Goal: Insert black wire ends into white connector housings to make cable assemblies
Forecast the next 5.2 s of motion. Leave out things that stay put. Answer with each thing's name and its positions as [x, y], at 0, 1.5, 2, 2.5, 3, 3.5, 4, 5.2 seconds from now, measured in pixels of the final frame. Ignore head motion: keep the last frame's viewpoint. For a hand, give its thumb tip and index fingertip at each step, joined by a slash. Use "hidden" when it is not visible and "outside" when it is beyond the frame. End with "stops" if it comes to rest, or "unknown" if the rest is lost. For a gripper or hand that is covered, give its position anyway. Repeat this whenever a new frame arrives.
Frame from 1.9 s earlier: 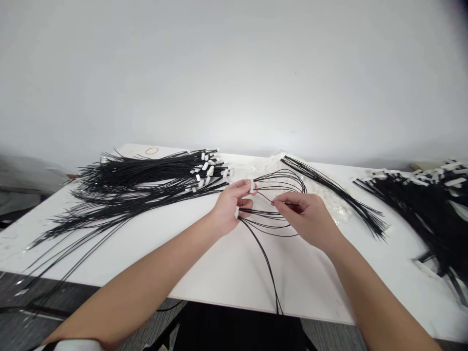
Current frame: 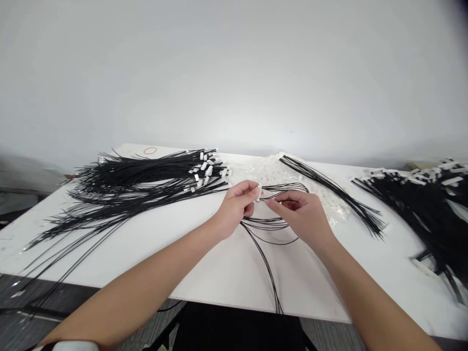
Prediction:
looped black wire assembly with white connectors: [271, 218] [267, 209] [270, 211] [269, 212] [268, 215] [268, 216] [269, 223] [267, 224]
left hand: [260, 189]/[261, 194] [252, 184]/[250, 190] [252, 184]/[250, 190] [252, 185]/[249, 191] [253, 184]/[250, 191] [254, 184]/[252, 192] [260, 189]/[261, 196] [260, 189]/[258, 196]
right hand: [268, 202]/[274, 205] [266, 219]/[262, 221] [316, 177]/[310, 179] [363, 163]/[352, 162] [281, 203]/[277, 205] [283, 206]/[277, 207] [274, 205]/[272, 204] [270, 207]/[267, 200]

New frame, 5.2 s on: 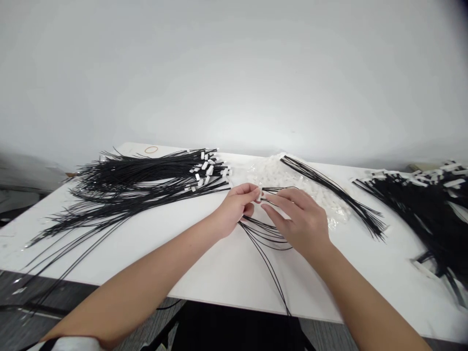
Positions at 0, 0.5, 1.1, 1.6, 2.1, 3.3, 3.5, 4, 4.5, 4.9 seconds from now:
looped black wire assembly with white connectors: [268, 224] [268, 207] [267, 206] [269, 210] [268, 216] [269, 219] [269, 219] [270, 222] [268, 220] [264, 211]
left hand: [261, 189]/[259, 196] [252, 184]/[250, 187] [251, 184]/[249, 187] [251, 185]/[249, 187] [254, 185]/[253, 191] [256, 185]/[255, 191] [255, 185]/[255, 191] [259, 187]/[259, 190] [258, 186]/[257, 192] [250, 182]/[246, 187]
right hand: [271, 207]/[268, 200] [269, 233]/[250, 238] [264, 234]/[255, 236] [381, 164]/[352, 169] [276, 201]/[271, 203] [274, 204]/[269, 208] [275, 205]/[269, 210] [275, 204]/[270, 211] [275, 203]/[270, 206] [274, 208]/[268, 206]

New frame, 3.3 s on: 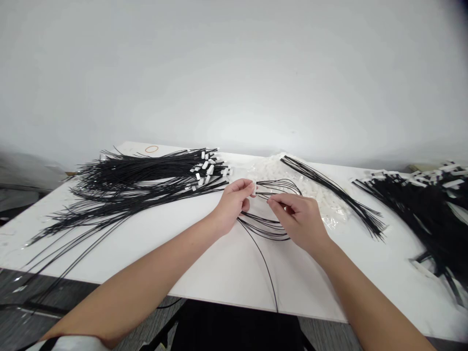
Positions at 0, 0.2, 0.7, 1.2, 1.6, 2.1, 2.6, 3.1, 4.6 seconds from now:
looped black wire assembly with white connectors: [268, 218] [268, 218] [270, 221] [268, 219] [264, 210] [267, 201] [272, 207] [268, 213] [269, 219]
left hand: [256, 184]/[255, 190] [255, 184]/[255, 190] [259, 186]/[259, 190] [258, 186]/[257, 191] [250, 181]/[246, 187] [250, 182]/[247, 185] [252, 183]/[248, 188] [253, 182]/[252, 188] [257, 184]/[256, 188]
right hand: [274, 204]/[269, 208] [275, 204]/[269, 209] [274, 203]/[270, 210] [275, 202]/[270, 205] [274, 207]/[268, 205] [259, 228]/[251, 229] [370, 163]/[349, 165] [275, 204]/[275, 209] [273, 203]/[267, 207]

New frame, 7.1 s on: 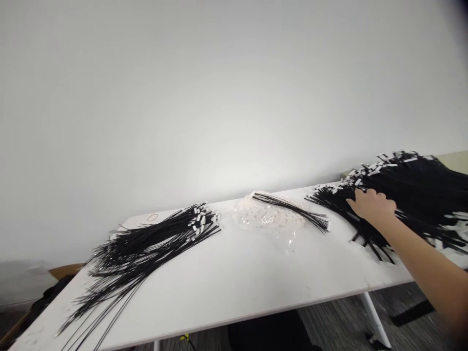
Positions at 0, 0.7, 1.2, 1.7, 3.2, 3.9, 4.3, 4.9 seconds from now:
black wire bundle with white connector: hidden hidden [165, 263] hidden [252, 258] [246, 262] [244, 266] [242, 268]
right hand: [347, 200]/[356, 196] [260, 214]/[258, 216] [255, 223]/[255, 225] [257, 222]/[258, 226] [257, 221]/[260, 224] [255, 226]/[254, 223] [256, 219]/[257, 223] [246, 226]/[246, 231]

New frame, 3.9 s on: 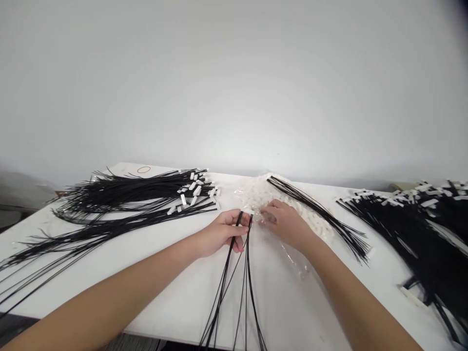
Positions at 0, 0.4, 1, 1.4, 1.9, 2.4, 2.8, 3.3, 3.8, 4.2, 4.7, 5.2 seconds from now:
black wire bundle with white connector: [237, 273] [233, 278] [229, 280] [227, 281] [228, 280] [228, 279] [227, 279] [228, 280] [228, 271] stops
small white connector housing: hidden hidden [246, 227] [245, 219] stops
left hand: [251, 230]/[250, 222] [247, 220]/[248, 222] [241, 222]/[245, 227] [247, 222]/[244, 227] [244, 217]/[244, 223] [244, 215]/[243, 222] [245, 215]/[243, 223] [244, 217]/[243, 223] [243, 215]/[240, 222] [242, 212]/[242, 221] [243, 213]/[247, 221] [244, 214]/[250, 222]
right hand: [262, 221]/[261, 215] [266, 212]/[265, 216] [251, 220]/[249, 225] [251, 221]/[252, 220] [247, 233]/[250, 228] [244, 251]/[239, 250] [246, 252]/[235, 251] [248, 249]/[241, 254] [291, 195]/[285, 199] [329, 183]/[327, 178] [270, 212]/[269, 213] [265, 218]/[263, 218]

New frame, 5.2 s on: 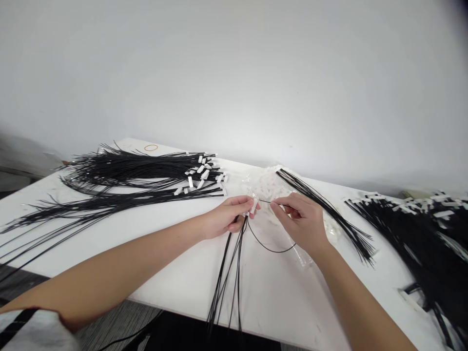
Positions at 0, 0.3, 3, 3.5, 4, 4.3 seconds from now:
black wire bundle with white connector: [235, 253] [234, 253] [238, 245] stops

